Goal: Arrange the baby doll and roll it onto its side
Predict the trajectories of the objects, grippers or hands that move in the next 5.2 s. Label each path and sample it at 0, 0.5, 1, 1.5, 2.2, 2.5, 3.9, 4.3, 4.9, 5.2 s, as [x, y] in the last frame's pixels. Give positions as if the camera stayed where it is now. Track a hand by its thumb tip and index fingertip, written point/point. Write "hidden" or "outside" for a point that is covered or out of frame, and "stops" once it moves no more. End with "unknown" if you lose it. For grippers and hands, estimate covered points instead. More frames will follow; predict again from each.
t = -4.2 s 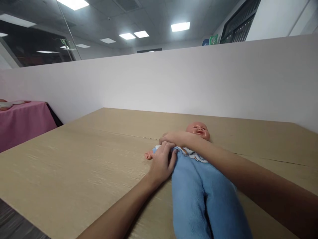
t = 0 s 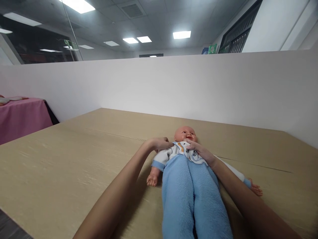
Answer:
baby doll in blue overalls: [187, 165] [191, 166] [190, 168] [190, 168] [187, 173] [190, 175] [189, 172] stops
left hand: [174, 147]/[169, 149] [175, 145]/[171, 148] [164, 160]/[164, 148] [156, 160]/[155, 146] [215, 162]/[214, 159] [219, 169]/[221, 163] [202, 151]/[203, 145] [196, 145]/[198, 142] [200, 149]/[200, 147] [203, 152]/[200, 148]
right hand: [185, 147]/[186, 146] [187, 152]/[190, 153] [184, 154]/[190, 156] [212, 160]/[218, 153] [240, 186]/[244, 172] [227, 162]/[230, 151] unknown

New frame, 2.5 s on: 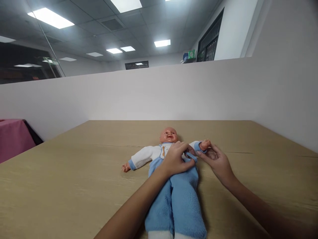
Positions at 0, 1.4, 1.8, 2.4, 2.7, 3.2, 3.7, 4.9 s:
left hand: [192, 160]/[193, 154] [181, 147]/[182, 142] [177, 143]/[178, 140] [180, 146]/[180, 144] [183, 148]/[180, 145] [182, 144]/[178, 141] [156, 156]/[156, 157] [154, 158]/[154, 159]

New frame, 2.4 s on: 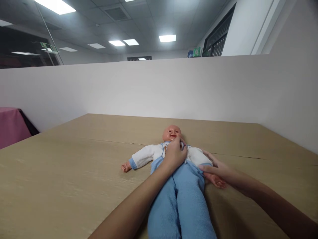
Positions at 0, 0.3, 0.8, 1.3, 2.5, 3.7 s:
left hand: [186, 147]/[186, 145] [189, 150]/[186, 146] [189, 145]/[184, 142] [159, 157]/[159, 158] [156, 158]/[156, 160] [200, 153]/[198, 144]
right hand: [199, 162]/[197, 151] [219, 169]/[217, 162] [220, 175]/[219, 162] [199, 169]/[193, 165] [205, 165]/[205, 161] [214, 163]/[207, 153]

